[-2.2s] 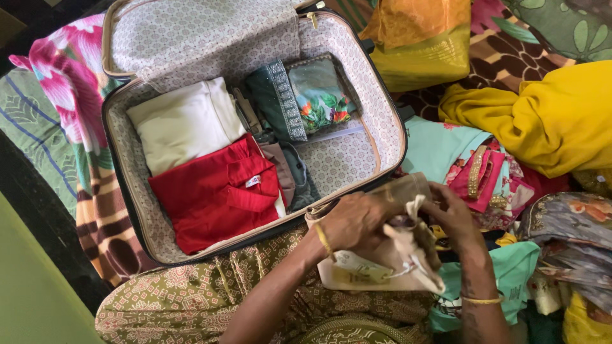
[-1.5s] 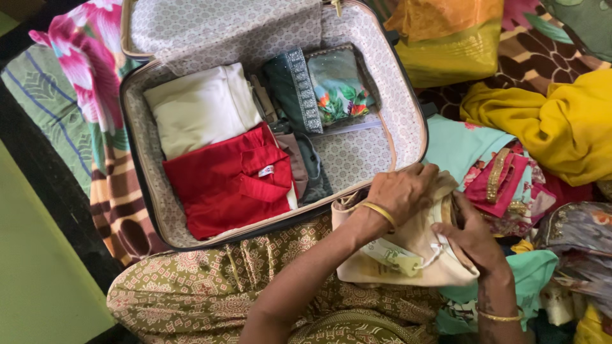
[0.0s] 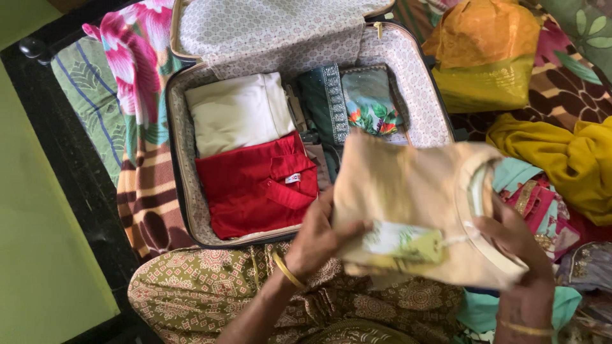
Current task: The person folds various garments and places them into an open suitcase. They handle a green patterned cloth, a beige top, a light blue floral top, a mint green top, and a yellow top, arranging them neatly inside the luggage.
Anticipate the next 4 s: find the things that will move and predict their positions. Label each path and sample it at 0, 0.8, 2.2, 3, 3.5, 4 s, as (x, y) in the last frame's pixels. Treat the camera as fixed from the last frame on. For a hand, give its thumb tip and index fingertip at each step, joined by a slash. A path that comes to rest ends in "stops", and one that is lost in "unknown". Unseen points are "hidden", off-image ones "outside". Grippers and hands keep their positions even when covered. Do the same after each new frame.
beige top with tag: (419, 210) (343, 91) (340, 98) stops
left hand: (367, 224)/(358, 194) (323, 128)/(299, 107) (320, 137)/(316, 120) (341, 139)/(316, 116) (322, 128)/(298, 105) (326, 130)/(318, 119)
right hand: (470, 217)/(464, 188) (376, 82)/(385, 69) (352, 105)/(364, 76) (357, 98)/(374, 70) (354, 97)/(371, 69) (352, 92)/(365, 63)

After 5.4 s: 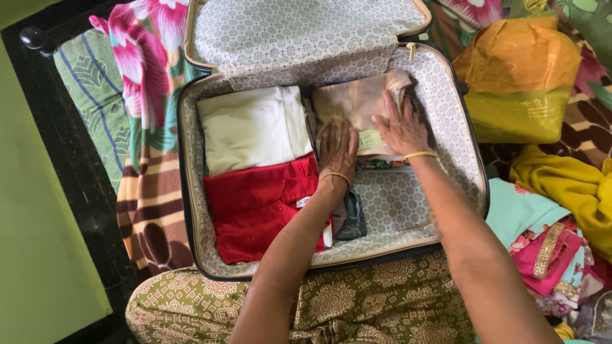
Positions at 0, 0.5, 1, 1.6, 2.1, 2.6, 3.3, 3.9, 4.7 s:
left hand: (349, 152)/(353, 127) (355, 155)/(352, 123) (357, 169)/(348, 126) (353, 151)/(352, 126) (348, 154)/(359, 126) (355, 166)/(358, 143) (350, 177)/(342, 161) (303, 210)/(299, 171) (301, 208)/(290, 164)
right hand: (374, 119)/(388, 91) (391, 167)/(388, 109) (396, 148)/(385, 103) (391, 134)/(383, 103) (399, 137)/(388, 101) (399, 144)/(410, 101) (424, 154)/(429, 148) (313, 178)/(307, 169) (382, 138)/(354, 113)

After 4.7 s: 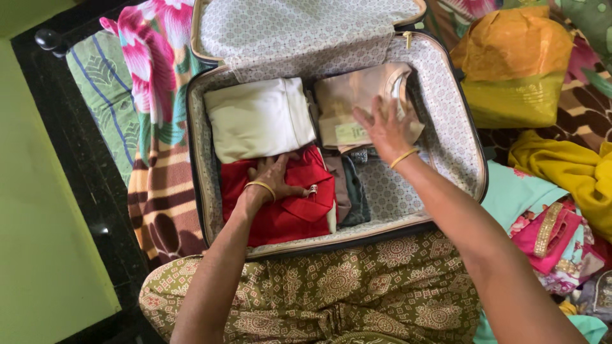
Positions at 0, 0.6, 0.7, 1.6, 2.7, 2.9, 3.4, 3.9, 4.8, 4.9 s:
light blue floral garment with pink trim: (534, 214) (534, 214) (534, 214) (534, 214) (534, 214) (534, 214) (534, 214) (534, 214) (524, 220) (522, 221)
left hand: (306, 199)/(294, 157) (305, 197)/(291, 156) (305, 198)/(289, 155) (304, 195)/(286, 154) (363, 160)/(351, 102) (362, 143)/(366, 105) (365, 135)/(380, 110) (448, 164)/(438, 140) (510, 230)/(499, 224) (511, 230)/(502, 226)
right hand: (382, 130)/(354, 106) (400, 110)/(394, 89) (401, 113)/(395, 86) (355, 108)/(370, 77) (359, 113)/(371, 86) (370, 110)/(374, 87) (400, 171)/(396, 162) (438, 212)/(434, 206) (498, 238)/(505, 221) (508, 247)/(506, 232)

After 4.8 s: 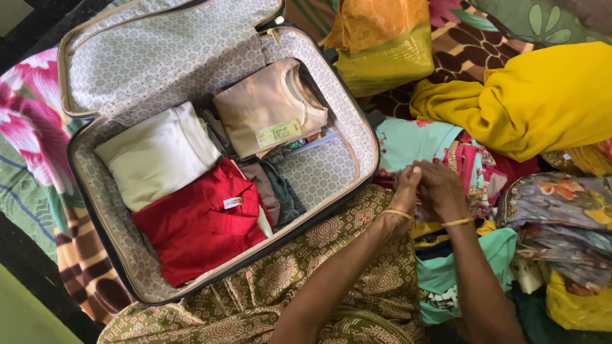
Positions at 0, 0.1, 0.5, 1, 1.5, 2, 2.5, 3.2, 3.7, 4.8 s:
light blue floral garment with pink trim: (430, 158) (430, 159) (428, 165) (413, 166) (418, 176) (434, 192) (436, 211) (436, 208) (436, 202) (418, 208)
left hand: (418, 170)/(415, 168) (420, 171)/(417, 168) (429, 177)/(441, 195) (424, 176)/(428, 194) (412, 173)/(434, 180) (408, 184)/(423, 187) (410, 190)/(422, 190) (407, 191)/(417, 184) (404, 194)/(411, 182) (339, 216)/(342, 190)
right hand: (413, 181)/(412, 164) (424, 185)/(418, 173) (431, 208)/(426, 198) (410, 148)/(425, 126) (427, 181)/(436, 168) (392, 224)/(410, 201) (467, 206)/(464, 188) (483, 217)/(470, 223) (496, 186)/(484, 176) (456, 213)/(455, 193)

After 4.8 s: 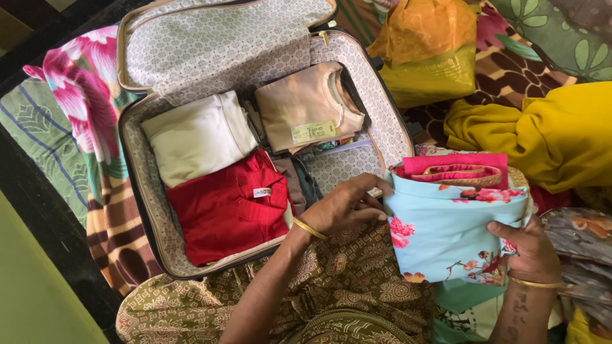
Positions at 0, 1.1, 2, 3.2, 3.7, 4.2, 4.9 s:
light blue floral garment with pink trim: (457, 220) (416, 181) (325, 122) (301, 106) (298, 107) (300, 109) (304, 111)
left hand: (383, 214)/(388, 190) (363, 189)/(348, 167) (307, 150)/(284, 123) (282, 129)/(272, 109) (319, 142)/(316, 115) (321, 148)/(316, 120) (320, 134)/(288, 88)
right hand: (491, 232)/(492, 212) (458, 174)/(453, 157) (369, 138)/(352, 121) (340, 113)/(352, 85) (338, 114)/(319, 96) (308, 103)/(309, 75) (304, 107)/(309, 81)

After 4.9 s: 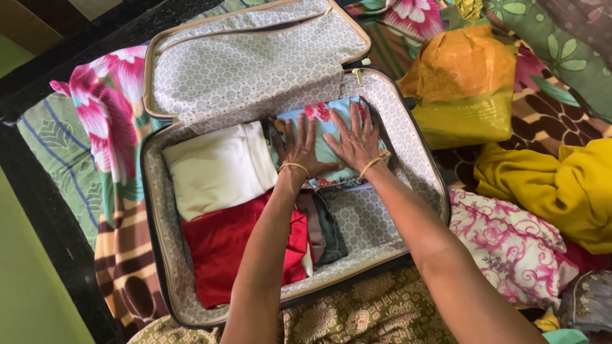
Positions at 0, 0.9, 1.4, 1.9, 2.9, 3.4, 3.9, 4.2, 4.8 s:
light blue floral garment with pink trim: (325, 141) (326, 140) (326, 139) (323, 138) (321, 135) (322, 136) (328, 134) (327, 136) (339, 149)
left hand: (341, 169)/(311, 117) (342, 174)/(314, 121) (344, 180)/(316, 127) (336, 182)/(306, 132) (337, 183)/(354, 151) (335, 168)/(356, 145) (351, 193)/(356, 162) (365, 207)/(363, 174) (465, 273)/(463, 247)
right hand: (325, 138)/(332, 109) (324, 139)/(332, 108) (324, 141)/(333, 108) (355, 159)/(347, 122) (362, 151)/(349, 120) (362, 155)/(362, 115) (361, 189)/(363, 162) (367, 199)/(364, 174) (542, 268)/(537, 247)

